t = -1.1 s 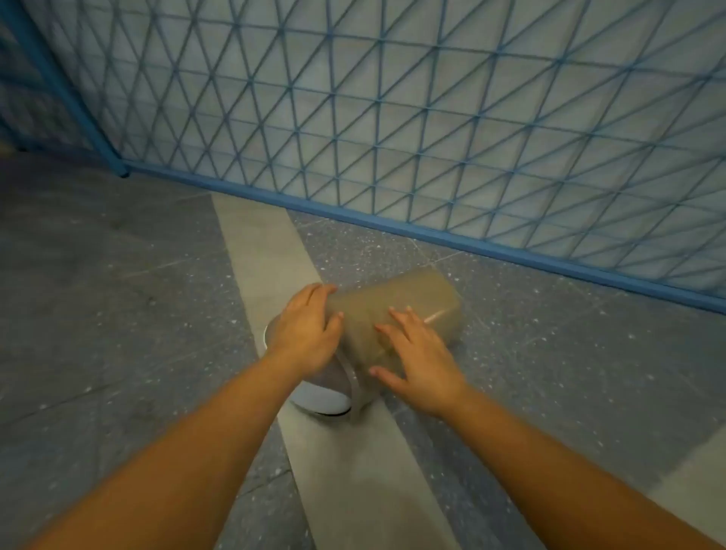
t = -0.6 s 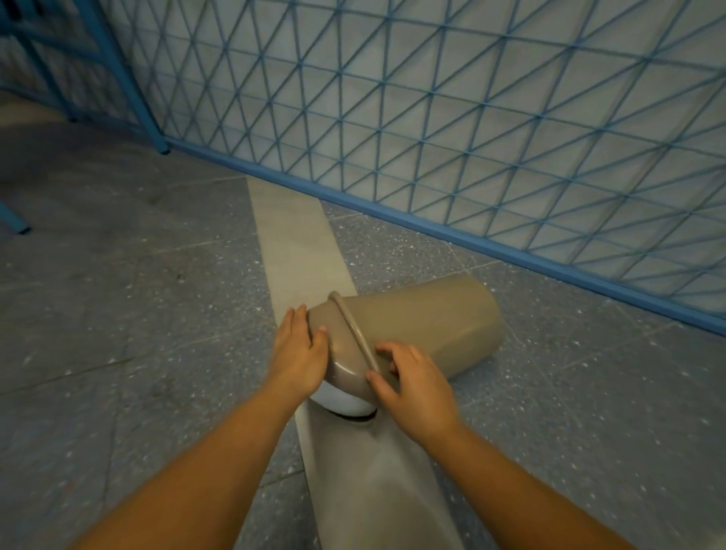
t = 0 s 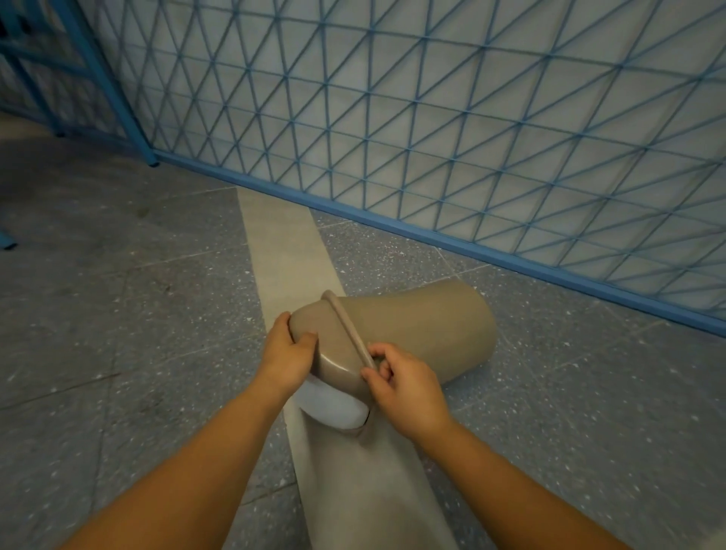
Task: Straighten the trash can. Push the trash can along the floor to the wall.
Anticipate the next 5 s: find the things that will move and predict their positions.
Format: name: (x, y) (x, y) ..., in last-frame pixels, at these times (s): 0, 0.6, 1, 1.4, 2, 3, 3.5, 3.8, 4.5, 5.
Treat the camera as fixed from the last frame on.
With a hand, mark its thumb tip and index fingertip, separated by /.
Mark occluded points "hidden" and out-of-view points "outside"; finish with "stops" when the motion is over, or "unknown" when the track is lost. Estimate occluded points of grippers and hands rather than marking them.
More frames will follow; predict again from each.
brown trash can with white swing lid: (388, 344) (420, 302) (451, 307) (456, 307) (455, 311) (551, 343) (552, 310) (553, 275) (552, 245) (549, 243)
left hand: (311, 330)/(294, 313) (474, 253)/(465, 203) (536, 274)/(532, 227) (464, 225)/(457, 192) (386, 287)/(391, 287) (481, 335)/(484, 330) (486, 303)/(487, 288) (495, 267)/(493, 258) (503, 229)/(498, 226) (498, 232)/(494, 231)
right hand: (366, 368)/(362, 354) (487, 320)/(476, 307) (523, 336)/(508, 325) (524, 335)/(508, 327) (539, 327)/(523, 329) (647, 394)/(646, 373) (639, 354)/(650, 338) (635, 303)/(640, 296) (626, 262)/(631, 257) (618, 259)/(613, 260)

